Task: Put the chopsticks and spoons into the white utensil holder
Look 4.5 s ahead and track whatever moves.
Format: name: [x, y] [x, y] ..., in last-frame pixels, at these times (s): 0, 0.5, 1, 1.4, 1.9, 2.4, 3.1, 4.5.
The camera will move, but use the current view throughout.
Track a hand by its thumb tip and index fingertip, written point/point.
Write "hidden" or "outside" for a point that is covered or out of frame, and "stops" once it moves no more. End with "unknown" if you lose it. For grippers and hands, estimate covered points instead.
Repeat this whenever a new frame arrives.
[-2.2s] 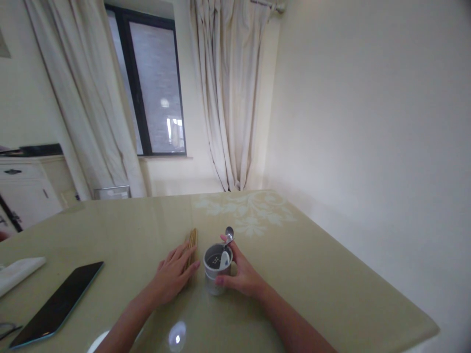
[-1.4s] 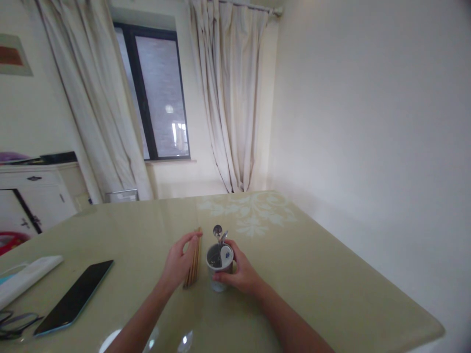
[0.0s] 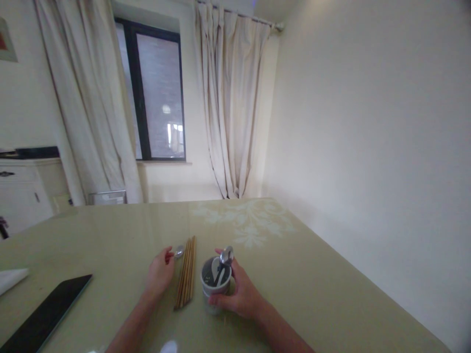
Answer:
white utensil holder: [216, 285] [215, 280] [214, 281] [212, 281] [209, 284] [216, 274] [203, 267] [199, 269]
long metal spoon: [173, 259] [164, 278] stops
long metal spoon: [223, 267] [216, 271] [152, 252] [161, 270] [153, 276] stops
white ceramic spoon: [216, 269] [216, 269] [216, 269] [216, 269] [203, 261] [146, 256] [164, 259] [157, 265]
left hand: [177, 250]/[176, 250] [225, 270]/[223, 266] [160, 247]/[155, 246] [180, 251]/[183, 248] [195, 248]/[197, 247] [151, 255]/[152, 243] [161, 259]/[162, 253] [209, 271]/[200, 253]
right hand: [209, 308]/[216, 253] [209, 296]/[207, 260] [207, 297]/[222, 244] [205, 299]/[219, 246] [205, 305]/[214, 251] [212, 285]/[218, 256] [199, 279]/[207, 253] [239, 255]/[231, 247]

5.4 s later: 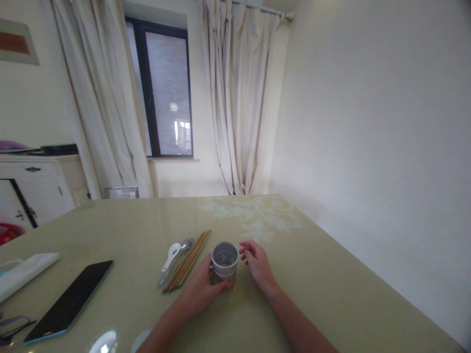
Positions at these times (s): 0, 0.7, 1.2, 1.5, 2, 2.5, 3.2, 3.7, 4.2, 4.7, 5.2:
white utensil holder: [224, 266] [231, 277] [231, 277] [231, 277] [231, 277] [231, 277] [231, 277] [232, 281] [233, 285] stops
wooden chopstick: hidden hidden [210, 250] [234, 249] [261, 231] [235, 247] [231, 252] stops
wooden chopstick: hidden hidden hidden hidden hidden hidden [230, 248] [266, 233] [237, 250] stops
left hand: [231, 283]/[228, 255] [189, 259]/[189, 261] [203, 259]/[200, 267] [215, 259]/[216, 263] [193, 259]/[194, 259] [193, 261]/[192, 265] [218, 261]/[222, 261] [219, 255]/[227, 257] [221, 256]/[230, 260] [187, 259]/[187, 261] [190, 261]/[189, 266]
right hand: [244, 252]/[239, 246] [243, 240]/[231, 245] [239, 242]/[229, 249] [233, 245]/[228, 248] [263, 226]/[256, 232] [236, 242]/[232, 243] [229, 246]/[226, 250] [273, 223]/[268, 220] [235, 243]/[237, 248] [235, 243]/[233, 256] [233, 248]/[232, 256]

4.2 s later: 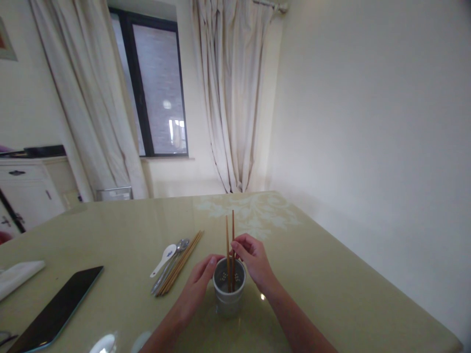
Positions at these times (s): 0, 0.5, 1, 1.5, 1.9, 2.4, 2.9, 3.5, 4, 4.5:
wooden chopstick: hidden hidden hidden [209, 254] [232, 246] [250, 240] [234, 251] hidden hidden hidden
wooden chopstick: hidden hidden hidden hidden hidden hidden [196, 257] [226, 250] [266, 231] [240, 249]
left hand: [217, 256]/[227, 260] [183, 260]/[183, 262] [186, 261]/[185, 267] [207, 256]/[204, 264] [217, 257]/[218, 265] [182, 261]/[182, 263] [190, 261]/[190, 266] [220, 260]/[222, 263] [182, 260]/[182, 262] [187, 260]/[186, 265]
right hand: [231, 242]/[233, 247] [231, 242]/[230, 256] [229, 247]/[229, 255] [234, 240]/[229, 255] [235, 237]/[233, 244] [254, 229]/[250, 223] [234, 242]/[231, 250] [226, 247]/[226, 252] [273, 222]/[270, 221] [238, 241]/[238, 244]

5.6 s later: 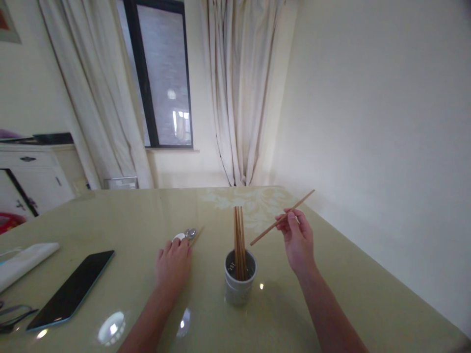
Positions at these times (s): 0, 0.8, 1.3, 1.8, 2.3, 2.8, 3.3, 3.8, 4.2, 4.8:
long metal spoon: [180, 254] [180, 254] [180, 254] hidden hidden hidden [189, 246] [207, 242] [231, 239] [289, 228]
wooden chopstick: [283, 218] [245, 241] hidden hidden hidden hidden hidden hidden hidden hidden
wooden chopstick: [195, 240] [203, 245] [229, 244] [286, 213] [264, 232] [249, 240] stops
left hand: [186, 247]/[187, 247] [200, 247]/[201, 253] [224, 250]/[229, 246] [197, 240]/[200, 240] [176, 245]/[175, 242] [179, 248]/[178, 252] [185, 250]/[184, 254] [208, 240]/[208, 244] [218, 245]/[221, 246] [178, 249]/[178, 253]
right hand: [289, 212]/[284, 212] [244, 236]/[244, 246] [239, 235]/[235, 247] [295, 209]/[290, 211] [269, 221]/[264, 222] [249, 233]/[245, 234] [247, 233]/[245, 239] [245, 229]/[242, 243] [251, 223]/[248, 228] [309, 215]/[306, 219]

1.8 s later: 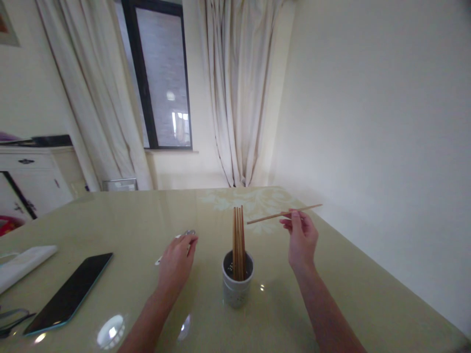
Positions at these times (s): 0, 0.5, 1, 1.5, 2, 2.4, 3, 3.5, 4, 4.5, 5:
long metal spoon: hidden hidden hidden [188, 247] [205, 243] [230, 241] [286, 229] [238, 256] [233, 246] stops
long metal spoon: [175, 254] [175, 254] [175, 254] [175, 254] [175, 254] [175, 254] [181, 247] [204, 238] [235, 246] [248, 252] [241, 252]
white ceramic spoon: [166, 252] [166, 252] [166, 252] [166, 252] [166, 252] [166, 252] [166, 252] [166, 252] [166, 252] [177, 244] [184, 234]
wooden chopstick: [284, 214] [261, 233] [247, 242] stops
left hand: [195, 241]/[198, 241] [175, 247]/[174, 244] [178, 250]/[177, 254] [183, 252]/[183, 256] [207, 242]/[207, 245] [217, 246]/[220, 248] [177, 251]/[177, 255] [205, 238]/[203, 243] [224, 255]/[225, 255] [174, 247]/[174, 245] [185, 234]/[183, 230]
right hand: [293, 210]/[288, 212] [267, 222]/[263, 223] [248, 234]/[244, 235] [246, 234]/[243, 241] [243, 231]/[241, 244] [250, 224]/[247, 229] [306, 215]/[304, 220] [250, 234]/[242, 234] [252, 245]/[245, 243] [265, 228]/[258, 229] [252, 237]/[243, 234]

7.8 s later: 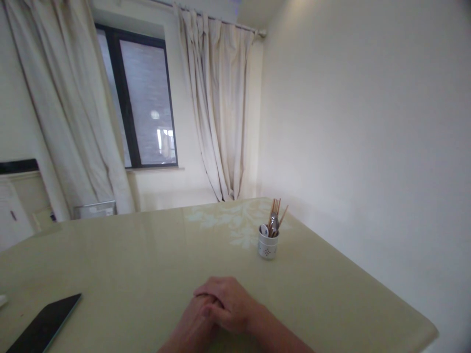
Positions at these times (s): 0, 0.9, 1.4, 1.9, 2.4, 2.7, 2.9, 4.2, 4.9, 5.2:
white utensil holder: [268, 244] [268, 244] [268, 244] [266, 240] [253, 246] [214, 279] [207, 295] [208, 298] [210, 302] [211, 302]
left hand: [225, 307]/[236, 302] [229, 310]/[242, 300] [228, 298]/[235, 299] [203, 276]/[206, 261] [200, 271]/[199, 259] [194, 265]/[201, 257] [192, 262]/[199, 259] [208, 263]/[209, 260] [209, 266]/[211, 255] [206, 264]/[208, 257]
right hand: [201, 309]/[195, 293] [208, 296]/[203, 299] [205, 292]/[203, 283] [254, 236]/[279, 231] [244, 245]/[253, 236] [209, 298]/[212, 263] [201, 325]/[202, 277] [205, 314]/[207, 261] [207, 320]/[206, 263] [207, 318]/[206, 263]

